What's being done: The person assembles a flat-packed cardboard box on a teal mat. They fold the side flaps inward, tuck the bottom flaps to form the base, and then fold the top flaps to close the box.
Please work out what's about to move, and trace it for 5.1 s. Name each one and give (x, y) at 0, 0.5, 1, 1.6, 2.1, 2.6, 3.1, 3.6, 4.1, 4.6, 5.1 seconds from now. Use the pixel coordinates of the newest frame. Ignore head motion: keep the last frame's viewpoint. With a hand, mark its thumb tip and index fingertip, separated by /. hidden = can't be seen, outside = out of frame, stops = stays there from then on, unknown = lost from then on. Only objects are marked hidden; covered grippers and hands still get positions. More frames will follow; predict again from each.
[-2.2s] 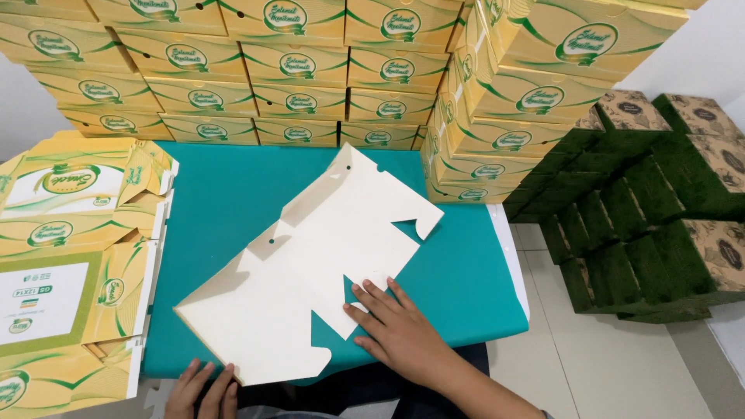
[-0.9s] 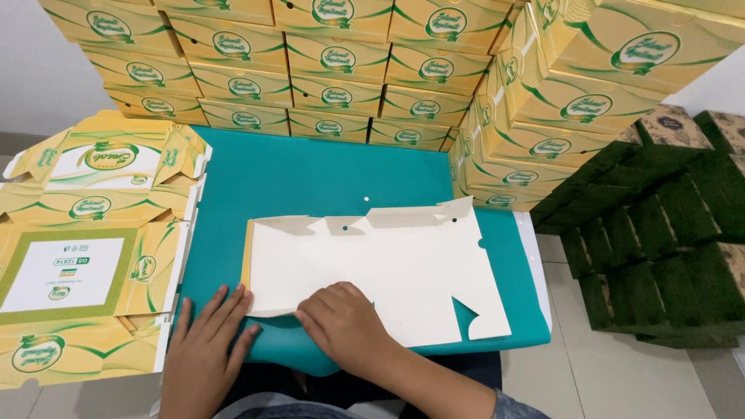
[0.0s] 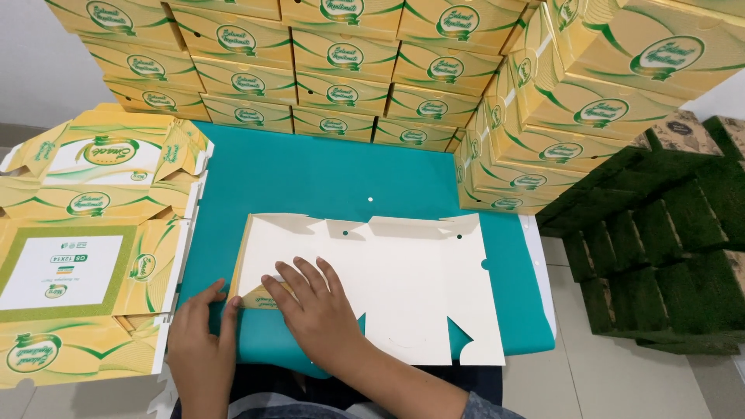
left hand: (236, 301)/(223, 282) (219, 294)/(220, 283) (236, 302)/(232, 294) (239, 296)/(235, 291) (254, 312)/(252, 310) (259, 317)/(246, 296) (275, 320)/(254, 288) (260, 327)/(248, 306) (260, 329)/(246, 303) (304, 328)/(304, 297) (311, 324)/(303, 281)
right hand: (288, 295)/(266, 280) (282, 306)/(274, 273) (252, 353)/(252, 298) (261, 327)/(258, 299) (276, 328)/(269, 299) (273, 334)/(265, 302) (268, 359)/(283, 299) (269, 364)/(282, 303) (290, 366)/(293, 308) (296, 355)/(296, 298) (343, 347)/(330, 315)

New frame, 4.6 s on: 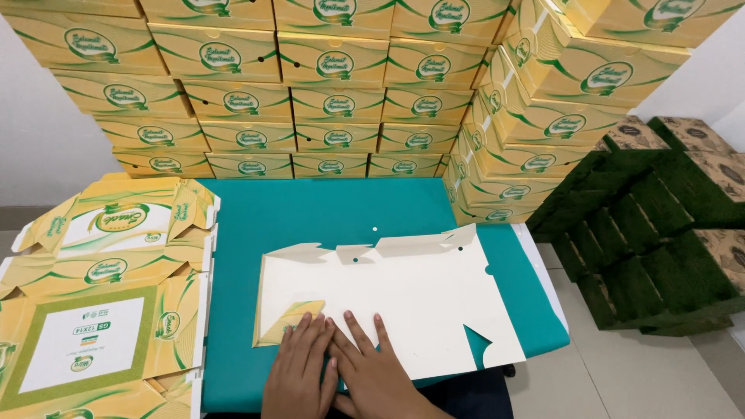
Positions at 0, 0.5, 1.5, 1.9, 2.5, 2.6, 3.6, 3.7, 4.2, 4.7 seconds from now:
yellow cardboard snack box: (382, 300) (379, 301) (382, 294) (380, 293) (382, 296) (382, 299) (366, 293) (366, 291) (360, 290) (351, 295)
left hand: (334, 360)/(329, 330) (340, 355)/(326, 315) (332, 356)/(328, 312) (339, 359)/(349, 321) (335, 359)/(347, 323) (335, 359)/(347, 323) (329, 363)/(324, 334) (351, 371)/(346, 346) (392, 354)/(360, 304) (394, 361)/(374, 316)
right hand: (328, 390)/(322, 332) (373, 373)/(357, 343) (367, 325)/(372, 311) (358, 311)/(371, 282) (349, 379)/(349, 329) (357, 379)/(357, 334) (424, 368)/(416, 330) (425, 354)/(416, 326) (409, 297)/(417, 278) (390, 309)/(385, 280)

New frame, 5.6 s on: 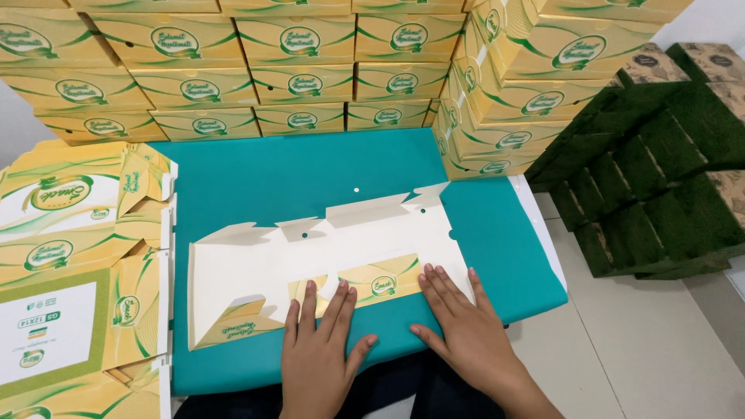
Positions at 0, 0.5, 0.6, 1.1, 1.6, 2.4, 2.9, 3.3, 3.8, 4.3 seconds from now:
yellow cardboard snack box: (328, 263) (332, 258) (333, 259) (314, 263) (308, 262) (315, 260) (317, 261) (317, 259) (311, 258) (312, 267)
left hand: (377, 337)/(354, 286) (385, 315)/(363, 283) (391, 308)/(385, 277) (418, 310)/(415, 276) (447, 315)/(417, 271) (460, 337)/(431, 274) (459, 336)/(432, 277) (454, 333)/(410, 269) (370, 275)/(375, 242) (377, 286)/(389, 274)
right hand: (408, 331)/(416, 274) (390, 317)/(422, 273) (394, 316)/(421, 273) (450, 336)/(440, 280) (454, 275)/(454, 257) (436, 301)/(429, 262) (447, 297)/(448, 259) (448, 290)/(468, 251) (426, 278)/(418, 255) (425, 287)/(425, 266)

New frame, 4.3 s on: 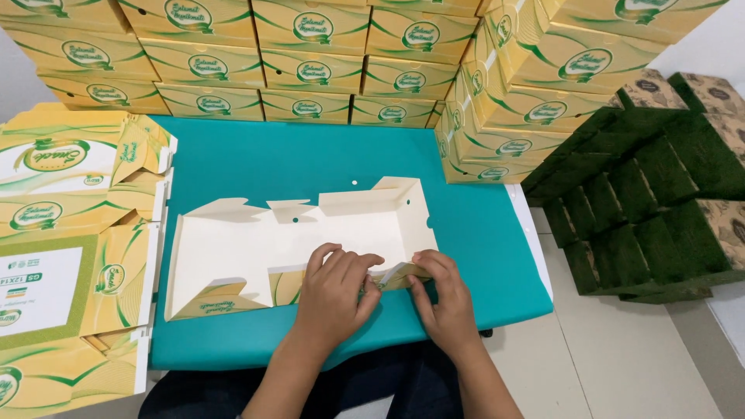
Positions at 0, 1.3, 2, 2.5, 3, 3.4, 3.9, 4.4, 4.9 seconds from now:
yellow cardboard snack box: (303, 249) (303, 250) (301, 250) (299, 249) (296, 244) (307, 230) (314, 227) (323, 220) (321, 220)
left hand: (366, 274)/(379, 263) (368, 279)/(387, 261) (382, 278)/(378, 272) (303, 310)/(289, 291) (300, 300)/(309, 288) (332, 284)/(344, 264) (339, 281)/(357, 258) (348, 280)/(366, 258) (356, 284)/(378, 269)
right hand: (413, 280)/(415, 259) (420, 278)/(399, 263) (406, 277)/(387, 265) (405, 282)/(393, 266) (405, 281)/(393, 268) (404, 283)/(392, 270) stops

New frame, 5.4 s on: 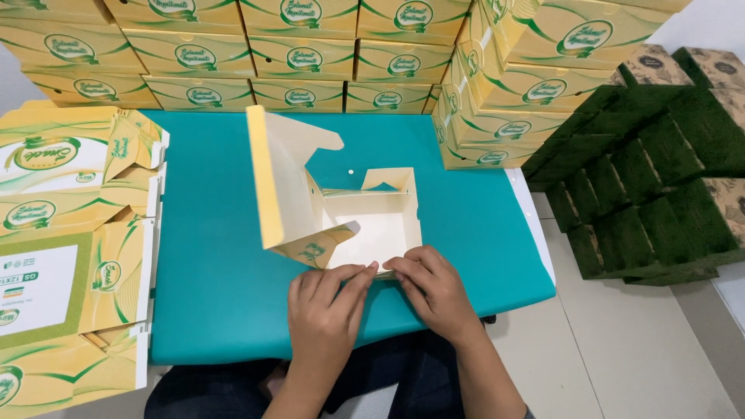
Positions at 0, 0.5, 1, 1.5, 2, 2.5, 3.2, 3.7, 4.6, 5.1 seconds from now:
yellow cardboard snack box: (333, 204) (333, 204) (332, 183) (309, 178) (341, 155) (348, 131) (347, 137) (343, 130) (333, 129) (327, 130)
left hand: (365, 279)/(376, 263) (327, 266)/(334, 259) (365, 283)/(342, 248) (337, 269)/(312, 257) (291, 219)/(294, 195) (337, 188)/(325, 187) (327, 183)/(323, 180) (327, 203)/(325, 164) (324, 202)/(320, 187) (324, 195)/(310, 187)
right hand: (399, 273)/(386, 262) (438, 222)/(452, 180) (390, 263)/(411, 212) (359, 232)/(337, 209) (367, 181)/(357, 167) (371, 167)/(361, 143) (389, 171)/(378, 165) (359, 174)/(353, 167) (348, 186)/(332, 176) (347, 189)/(325, 173)

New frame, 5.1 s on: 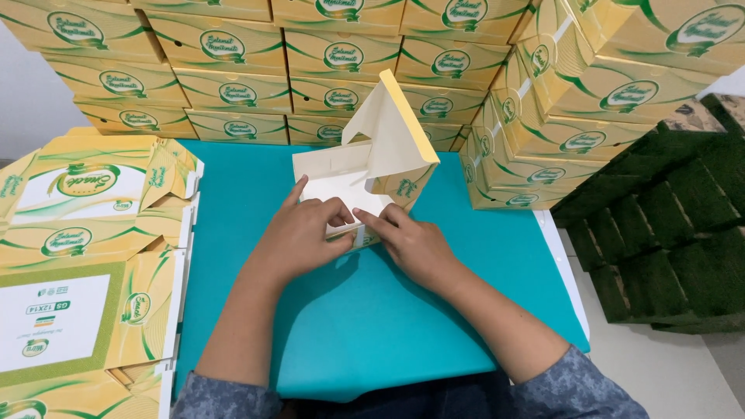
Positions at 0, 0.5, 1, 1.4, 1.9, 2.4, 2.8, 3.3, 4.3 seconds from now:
yellow cardboard snack box: (365, 172) (362, 175) (362, 175) (363, 173) (364, 172) (364, 174) (363, 198) (369, 206) (369, 209)
left hand: (360, 238)/(346, 227) (338, 225)/(328, 225) (344, 224)/(339, 224) (357, 232)/(351, 227) (357, 235)/(351, 231) (322, 184)/(322, 180) (317, 177)/(299, 136) (335, 196)/(318, 146) (326, 208)/(319, 154)
right hand: (381, 231)/(361, 214) (382, 232)/(371, 226) (380, 232)/(372, 227) (380, 232)/(372, 228) (380, 232)/(372, 226) (389, 224)/(380, 221) (421, 201)/(408, 212) (415, 193)/(432, 147) (420, 211)/(425, 161)

